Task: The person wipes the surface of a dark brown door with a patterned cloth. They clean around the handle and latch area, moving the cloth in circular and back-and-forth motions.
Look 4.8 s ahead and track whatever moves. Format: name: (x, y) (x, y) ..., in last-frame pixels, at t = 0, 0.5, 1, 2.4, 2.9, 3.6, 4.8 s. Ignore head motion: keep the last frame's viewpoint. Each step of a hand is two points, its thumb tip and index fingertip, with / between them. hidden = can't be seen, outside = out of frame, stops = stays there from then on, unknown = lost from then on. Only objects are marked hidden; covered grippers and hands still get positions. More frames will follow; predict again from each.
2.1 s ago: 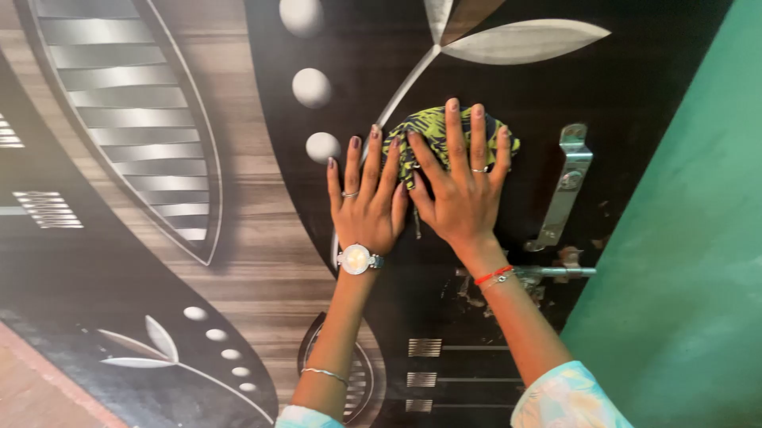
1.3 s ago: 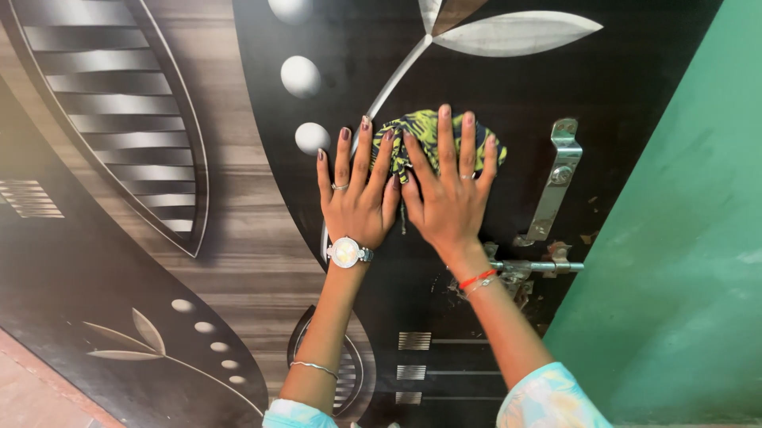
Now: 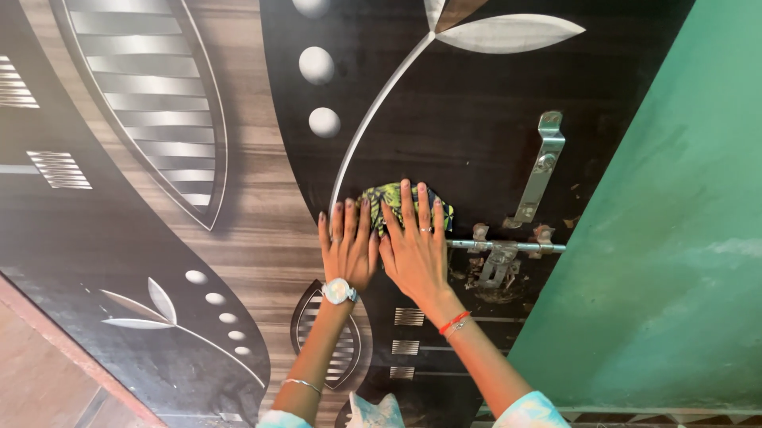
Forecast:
green and dark patterned cloth: (406, 208) (410, 170) (396, 210) (454, 145) (466, 178) (425, 182) (382, 160)
left hand: (374, 232)/(363, 200) (365, 198)/(371, 156) (353, 237)/(358, 201) (374, 175)/(371, 133) (371, 177)/(370, 141) (372, 180)/(371, 144) (379, 193)/(374, 163)
right hand: (382, 236)/(385, 200) (371, 204)/(387, 159) (354, 246)/(372, 201) (413, 173)/(468, 143) (421, 193)/(480, 165) (400, 207)/(414, 168) (386, 218)/(368, 141)

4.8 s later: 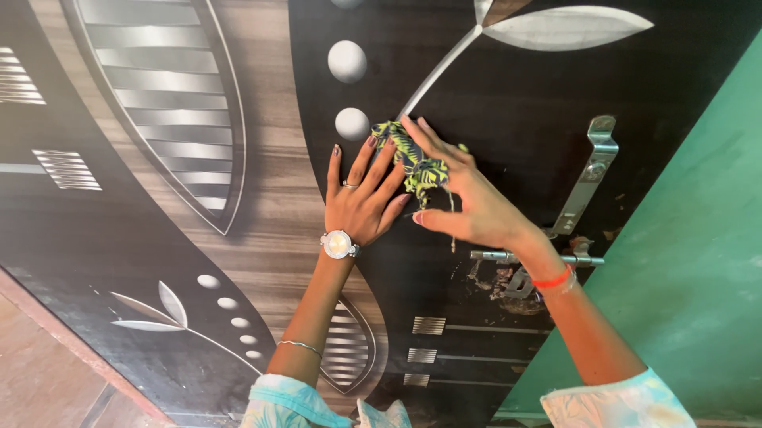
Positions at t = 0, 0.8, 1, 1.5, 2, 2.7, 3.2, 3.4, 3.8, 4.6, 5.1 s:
green and dark patterned cloth: (418, 159) (413, 150) (409, 147) (332, 116) (263, 160) (356, 162) (490, 201) (515, 193) (511, 225) (500, 241) (504, 244)
left hand: (407, 192)/(403, 160) (433, 177)/(406, 141) (407, 156)/(405, 128) (321, 132)/(315, 99) (263, 168)/(244, 152) (336, 171)/(335, 144) (479, 202)/(487, 182) (502, 188)/(509, 172) (500, 229)/(507, 216) (476, 247)/(483, 227) (504, 262)/(516, 241)
right hand: (421, 223)/(403, 138) (444, 177)/(488, 109) (445, 180)/(487, 111) (434, 182)/(487, 110) (431, 186)/(484, 112) (431, 189)/(484, 113) (536, 186)/(552, 152) (554, 180)/(580, 170) (561, 189)/(556, 193) (562, 199)/(549, 195) (556, 199)/(545, 193)

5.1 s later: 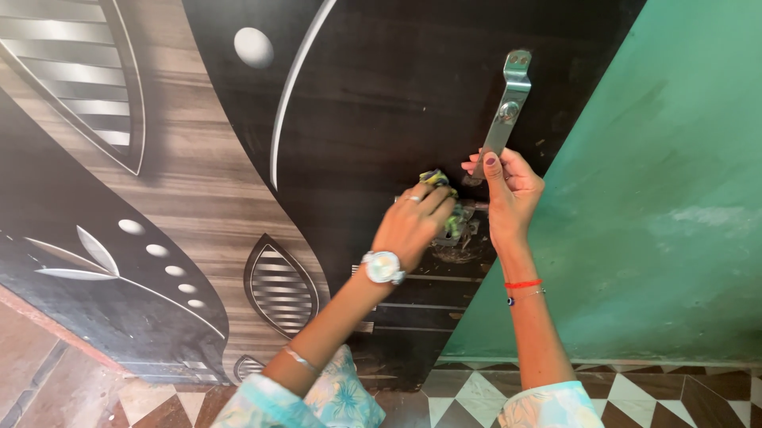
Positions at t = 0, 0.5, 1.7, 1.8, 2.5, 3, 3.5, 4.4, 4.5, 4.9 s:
green and dark patterned cloth: (438, 202) (440, 204) (393, 213) (405, 216) (406, 230) (379, 232) (351, 227) (446, 104) (485, 87) (497, 141)
left hand: (437, 220)/(449, 199) (432, 230)/(444, 208) (378, 217)/(386, 194) (388, 223)/(395, 201) (418, 251)/(413, 216) (405, 261)/(390, 218) (373, 250)/(356, 209) (442, 135)/(459, 95) (475, 141)/(497, 91) (487, 181)/(506, 153)
right hand: (489, 156)/(482, 149) (497, 155)/(487, 147) (489, 155)/(481, 149) (490, 154)/(482, 151) (488, 157)/(480, 153) (490, 159)/(482, 154) (493, 161)/(486, 156) (494, 160)/(486, 156) (494, 161)/(487, 156) (518, 170)/(516, 145)

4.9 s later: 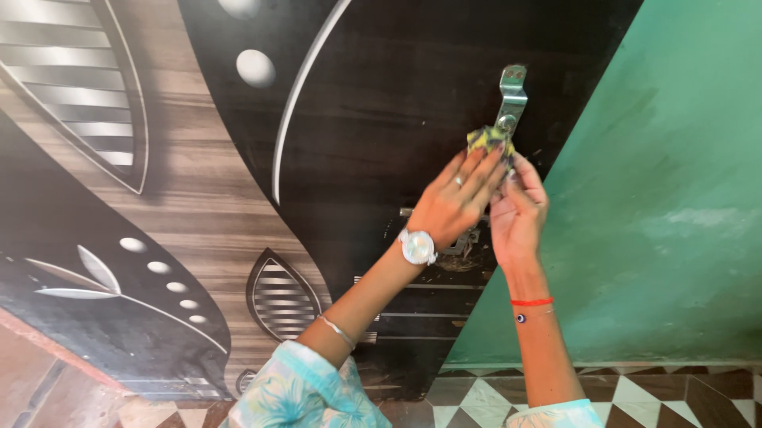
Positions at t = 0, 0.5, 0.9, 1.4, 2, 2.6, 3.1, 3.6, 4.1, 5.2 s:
green and dark patterned cloth: (489, 149) (499, 107) (483, 166) (563, 94) (589, 68) (551, 132) (513, 183) (515, 44) (482, 45) (436, 79)
left hand: (482, 188)/(499, 160) (496, 160)/(508, 124) (472, 208)/(493, 185) (496, 137)/(532, 71) (488, 136)/(516, 97) (483, 144)/(515, 99) (490, 137)/(519, 96) (490, 141)/(513, 105) (481, 151)/(505, 104) (394, 114)/(368, 56)
right hand: (511, 176)/(508, 152) (525, 128)/(516, 112) (491, 183)/(491, 156) (562, 107)/(583, 85) (590, 87)/(587, 78) (555, 146)/(553, 138) (505, 193)/(508, 184) (515, 65)/(518, 51) (503, 56)/(497, 49) (447, 101)/(447, 74)

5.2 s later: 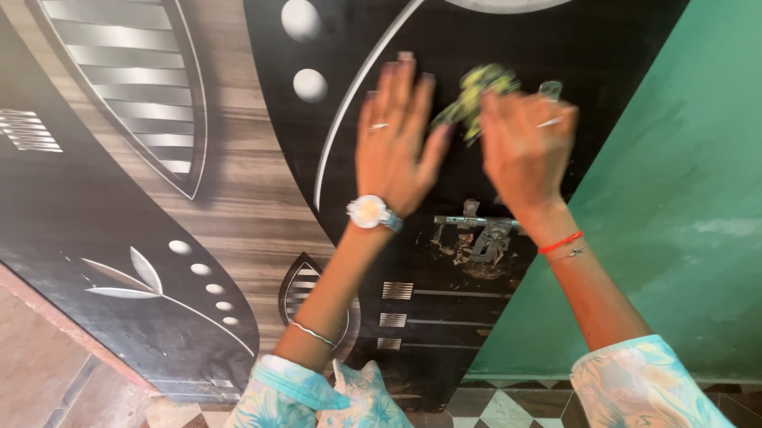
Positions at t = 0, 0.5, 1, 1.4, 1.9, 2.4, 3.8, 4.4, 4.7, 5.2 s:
green and dark patterned cloth: (483, 95) (487, 60) (393, 81) (335, 37) (335, 116) (408, 142) (515, 109) (492, 164) (495, 133) (547, 43)
left hand: (444, 127)/(424, 73) (371, 152)/(344, 106) (378, 156)/(351, 109) (349, 162)/(327, 120) (328, 160)/(305, 128) (390, 171)/(362, 136) (531, 147)/(546, 111) (505, 234)/(516, 170) (514, 218)/(525, 131) (541, 106)/(580, 52)
right hand: (492, 115)/(494, 91) (443, 112)/(471, 55) (402, 111)/(385, 69) (364, 75)/(337, 36) (355, 139)/(331, 112) (415, 163)/(399, 134) (553, 138)/(545, 150) (556, 141)/(544, 150) (548, 142)/(543, 152) (587, 117)/(544, 133)

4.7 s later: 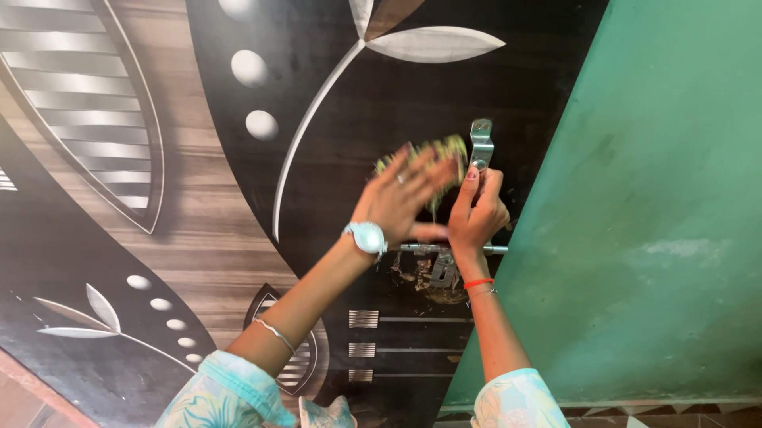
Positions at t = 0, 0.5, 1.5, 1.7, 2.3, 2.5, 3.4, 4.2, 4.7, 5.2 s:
green and dark patterned cloth: (426, 163) (460, 84) (475, 111) (399, 144) (417, 182) (404, 197) (374, 59) (415, 76) (382, 162) (388, 178)
left hand: (450, 241)/(453, 160) (464, 138)/(487, 92) (464, 146)/(499, 127) (385, 179)/(423, 160) (413, 222)/(445, 192) (393, 234)/(425, 213) (377, 97)/(401, 59) (435, 141)/(440, 85) (389, 211)/(409, 171) (402, 228)/(412, 181)
right hand: (473, 170)/(473, 179) (501, 147)/(470, 162) (491, 159)/(477, 162) (493, 160)/(479, 166) (492, 162)/(474, 172) (492, 162)/(474, 172) (491, 162)/(475, 172) (488, 162)/(474, 169) (491, 162)/(477, 175) (490, 162)/(477, 174)

